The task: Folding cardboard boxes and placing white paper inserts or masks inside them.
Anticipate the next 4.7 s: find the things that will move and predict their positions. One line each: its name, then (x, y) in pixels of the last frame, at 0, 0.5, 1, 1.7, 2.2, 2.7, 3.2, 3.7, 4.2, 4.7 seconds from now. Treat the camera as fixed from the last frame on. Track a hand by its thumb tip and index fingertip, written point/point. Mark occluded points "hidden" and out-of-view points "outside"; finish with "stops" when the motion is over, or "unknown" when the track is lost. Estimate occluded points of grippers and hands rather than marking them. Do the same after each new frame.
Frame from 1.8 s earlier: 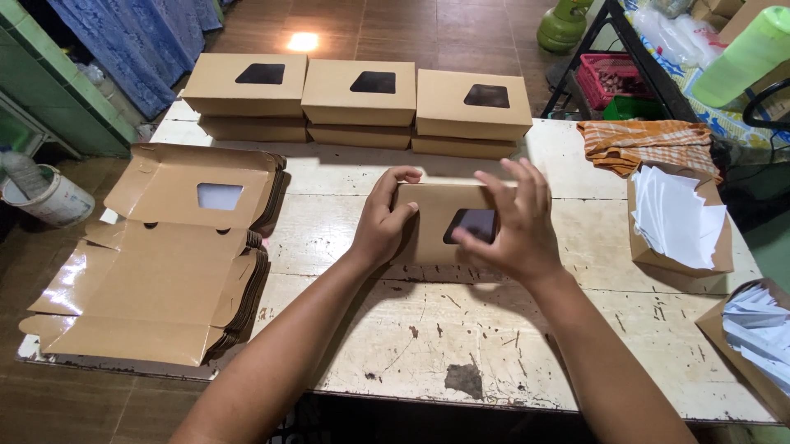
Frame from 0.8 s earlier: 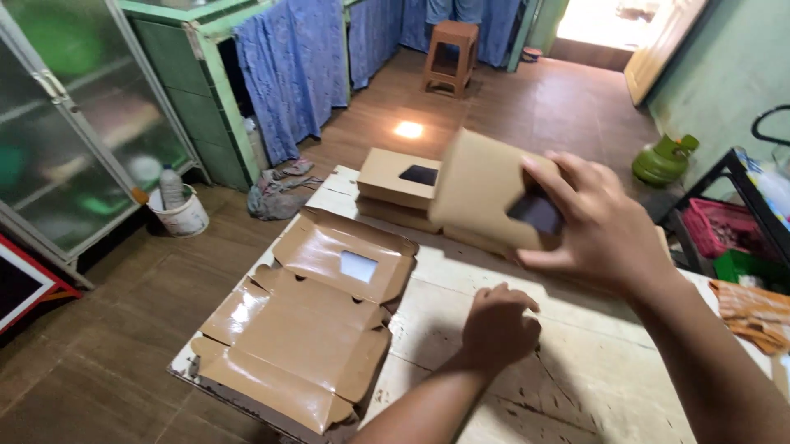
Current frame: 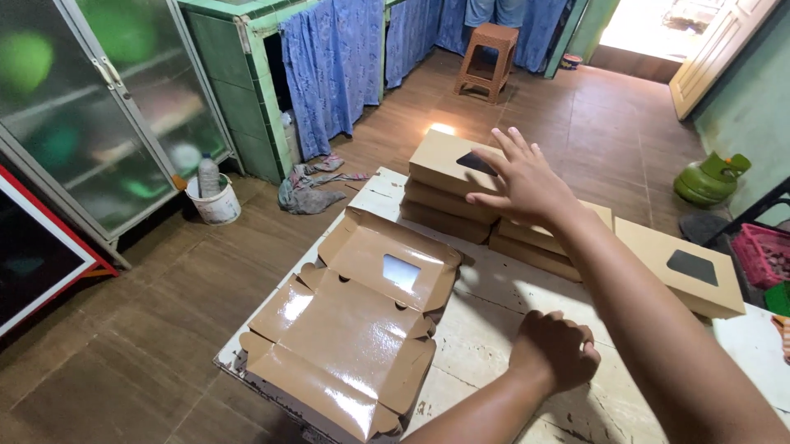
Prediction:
flat brown cardboard box blank: (352, 314) (352, 314) (352, 314) (352, 314) (372, 321) (369, 317) (343, 314) (576, 336) outside outside
left hand: (586, 349)/(585, 349) (589, 351)/(586, 353) (583, 388)/(589, 368) (421, 264)/(431, 231) (419, 257)/(416, 244) (372, 222)/(374, 221) (324, 202)/(334, 191) (482, 140)/(481, 101) (520, 350)/(514, 294) outside/(698, 425)
right hand: (468, 199)/(471, 151) (605, 385)/(601, 365) (608, 388)/(605, 375) (613, 381)/(598, 376) (605, 380)/(594, 372) (605, 381)/(593, 371) (612, 384)/(597, 374) (666, 373)/(649, 364) (738, 396)/(719, 385) (712, 412)/(710, 385)

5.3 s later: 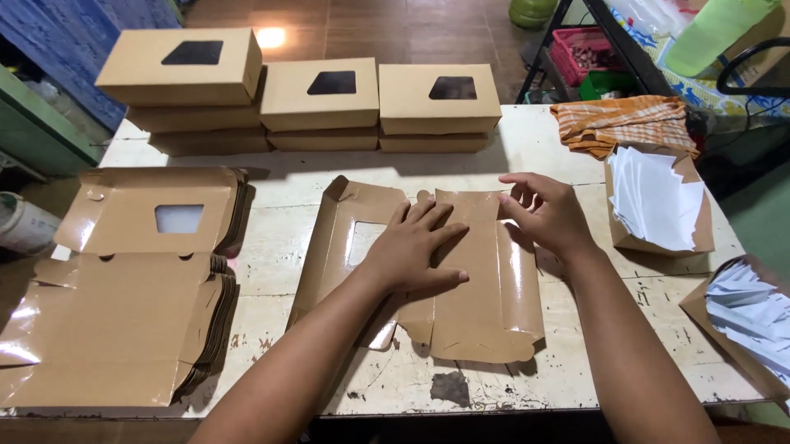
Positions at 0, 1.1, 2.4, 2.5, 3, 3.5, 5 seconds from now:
left hand: (469, 277)/(465, 227) (466, 276)/(463, 227) (450, 267)/(436, 214) (451, 267)/(437, 214) (450, 265)/(438, 213) (450, 264)/(438, 213) (450, 280)/(438, 195)
right hand: (500, 200)/(501, 182) (499, 218)/(507, 230) (521, 217)/(507, 191) (519, 216)/(506, 189) (487, 225)/(496, 227) (483, 229)/(493, 239) (503, 221)/(487, 190)

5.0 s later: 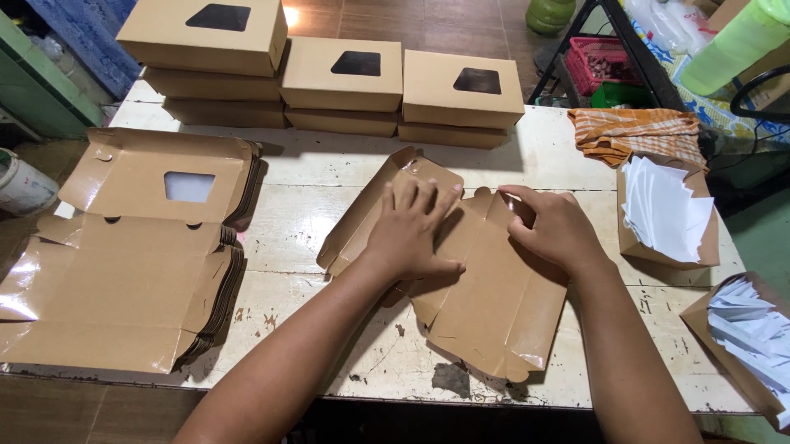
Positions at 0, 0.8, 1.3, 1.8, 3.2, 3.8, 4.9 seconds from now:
flat brown cardboard box blank: (451, 265) (446, 269) (444, 271) (444, 270) (450, 281) stops
left hand: (461, 273)/(456, 188) (453, 278)/(451, 202) (455, 257)/(454, 204) (455, 258)/(454, 204) (448, 240)/(447, 203) (454, 247)/(456, 210) (452, 248)/(457, 212)
right hand: (517, 220)/(504, 187) (494, 235)/(490, 225) (482, 246)/(478, 237) (476, 251)/(475, 234) (495, 217)/(488, 202) (481, 234)/(475, 224) (499, 206)/(502, 214)

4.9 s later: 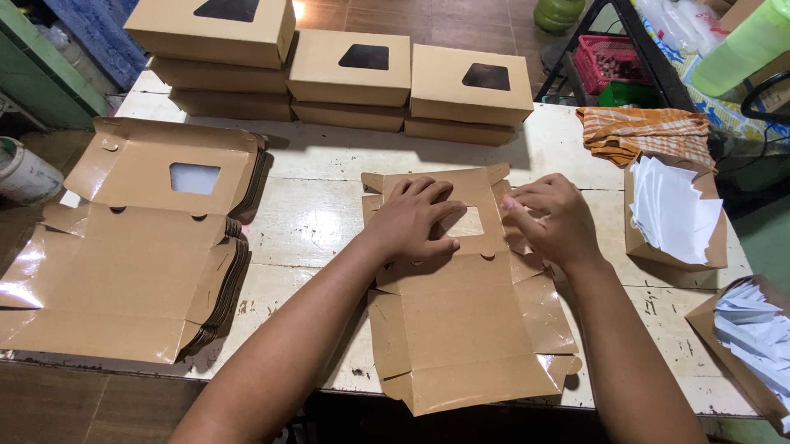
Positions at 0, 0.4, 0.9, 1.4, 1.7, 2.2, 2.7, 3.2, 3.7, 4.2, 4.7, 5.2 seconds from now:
flat brown cardboard box blank: (457, 281) (459, 286) (457, 300) (458, 300) (455, 304) (460, 307) (461, 305) (463, 305) (463, 306) (467, 302) (466, 311) (464, 311)
left hand: (457, 244)/(462, 208) (460, 248)/(465, 212) (464, 259)/(474, 225) (465, 260)/(473, 225) (460, 266)/(473, 230) (445, 229)/(466, 189) (446, 206)/(450, 202) (446, 211)/(445, 217) (446, 213)/(447, 218) (449, 213)/(453, 209) (440, 196)/(455, 168) (451, 215)/(460, 206)
right hand: (505, 202)/(509, 211) (515, 199)/(524, 185) (497, 217)/(491, 193) (495, 218)/(490, 200) (494, 216)/(502, 182) (528, 210)/(515, 186) (512, 219)/(506, 212) (496, 225)/(499, 224) (495, 227)/(496, 222) (487, 219)/(484, 209) (502, 213)/(496, 197) (499, 222)/(492, 197)

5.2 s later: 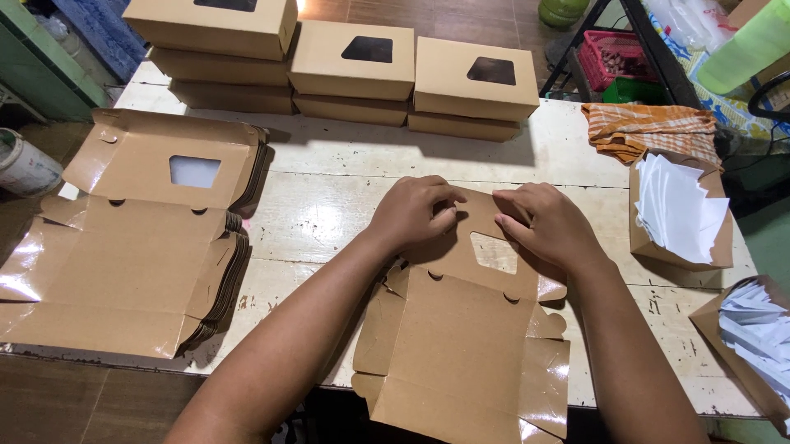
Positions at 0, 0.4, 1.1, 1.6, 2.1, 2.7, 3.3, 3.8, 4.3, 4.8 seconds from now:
flat brown cardboard box blank: (465, 308) (466, 308) (466, 306) (466, 305) (465, 302) (466, 303) (467, 303) (463, 300) (471, 279) (484, 257)
left hand: (453, 212)/(462, 203) (453, 211)/(462, 206) (452, 206)/(457, 196) (431, 175)/(429, 159) (441, 217)/(452, 201) (444, 218)/(453, 208) (452, 232)/(461, 198) (433, 208)/(451, 173) (428, 198)/(437, 174) (450, 229)/(468, 210)
right hand: (501, 219)/(494, 194) (501, 219)/(493, 194) (469, 264)/(465, 216) (465, 285)/(463, 222) (465, 281)/(465, 218) (464, 281)/(465, 216) (463, 280)/(465, 216) (460, 297)/(452, 236) (471, 272)/(473, 222) (478, 240)/(492, 204)

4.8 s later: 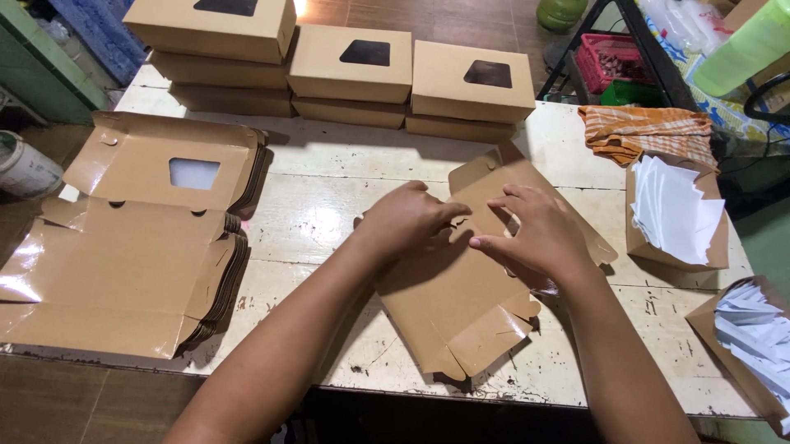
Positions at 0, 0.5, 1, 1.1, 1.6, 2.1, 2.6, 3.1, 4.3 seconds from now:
flat brown cardboard box blank: (481, 259) (483, 259) (483, 259) (482, 259) (480, 256) (488, 245) (492, 234) stops
left hand: (448, 231)/(466, 212) (445, 230)/(458, 221) (441, 227)/(458, 221) (443, 226)/(458, 221) (454, 223)/(458, 207) (439, 203)/(439, 160) (450, 204)/(459, 172) (453, 222)/(446, 212) (415, 189)/(426, 145)
right hand: (476, 242)/(490, 206) (476, 240)/(492, 206) (477, 235)/(492, 205) (477, 235)/(491, 205) (469, 254)/(473, 211) (466, 260)/(468, 216) (473, 239)/(482, 204) stops

